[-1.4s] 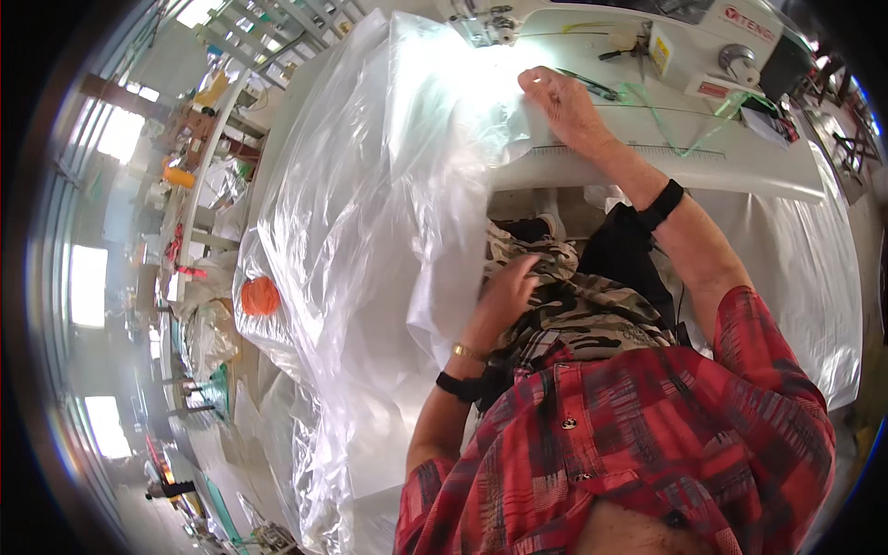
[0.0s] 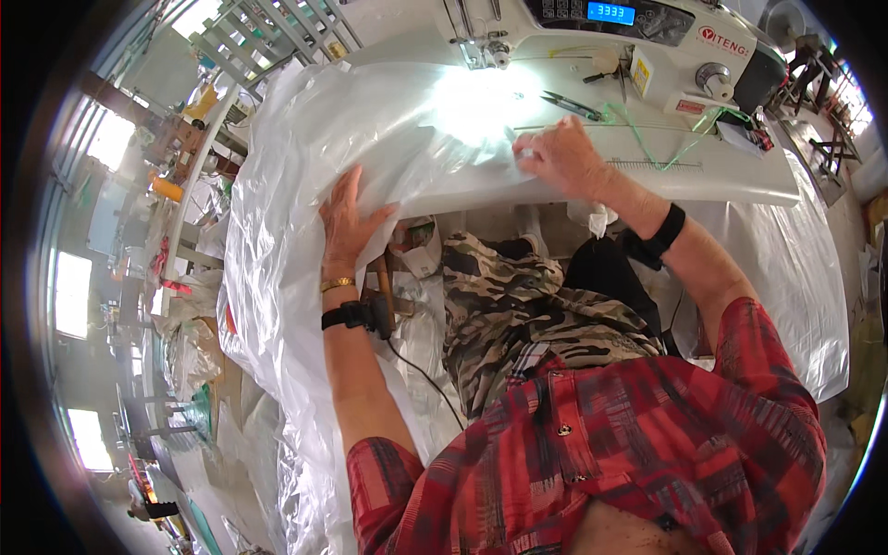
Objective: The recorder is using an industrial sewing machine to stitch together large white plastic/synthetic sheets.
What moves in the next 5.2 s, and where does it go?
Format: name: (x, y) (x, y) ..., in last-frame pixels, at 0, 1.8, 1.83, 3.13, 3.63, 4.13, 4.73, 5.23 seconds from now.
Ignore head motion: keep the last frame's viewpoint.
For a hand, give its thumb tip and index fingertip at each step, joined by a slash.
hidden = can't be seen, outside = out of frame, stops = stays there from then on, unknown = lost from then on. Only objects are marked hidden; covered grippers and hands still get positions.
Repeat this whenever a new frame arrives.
large translucent white plastic sheet: (326, 187) (354, 183) (353, 185) (327, 196) (331, 191) (342, 191) (338, 204) (333, 209)
left hand: (390, 203)/(356, 166) (466, 192)/(469, 161) (470, 196)/(472, 163) (470, 142)/(455, 141) (471, 134)/(462, 129) (504, 169)/(499, 165) (518, 177)/(513, 175) (527, 183)/(527, 172)
right hand: (527, 166)/(525, 158) (505, 193)/(499, 182) (506, 191)/(502, 181) (499, 128)/(505, 127) (495, 125)/(498, 119) (522, 152)/(527, 134) (531, 168)/(531, 164) (532, 167)/(531, 165)

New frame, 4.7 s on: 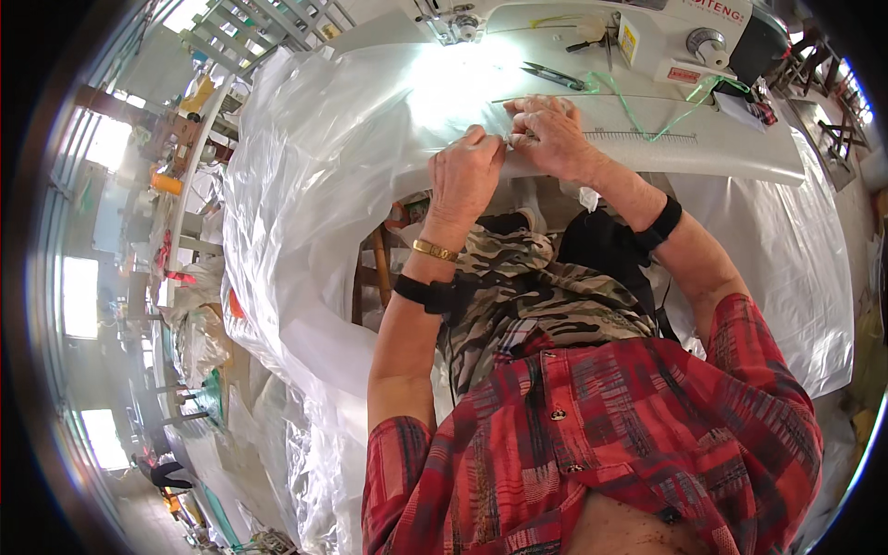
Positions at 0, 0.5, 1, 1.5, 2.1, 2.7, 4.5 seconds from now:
large translucent white plastic sheet: (319, 187) (314, 193) (314, 198) (311, 204) (337, 144) (323, 148) (309, 160)
black thread snips: (555, 76) (555, 76) (555, 76) (555, 76) (555, 76) (555, 76) (460, 79)
green plastic string: (649, 136) (649, 136) (649, 136) (649, 136) (649, 136) (649, 136) (595, 91)
left hand: (499, 151)/(494, 149) (508, 156)/(507, 146) (508, 170)/(506, 156) (498, 169)/(496, 144) (484, 179)/(485, 154) (464, 121)/(464, 107) (389, 106)/(386, 111)
right hand: (513, 142)/(516, 138) (514, 140)/(515, 138) (517, 144)/(511, 133) (519, 162)/(517, 153) (480, 130)/(479, 111) (471, 115)/(477, 104) (477, 97)/(477, 92)

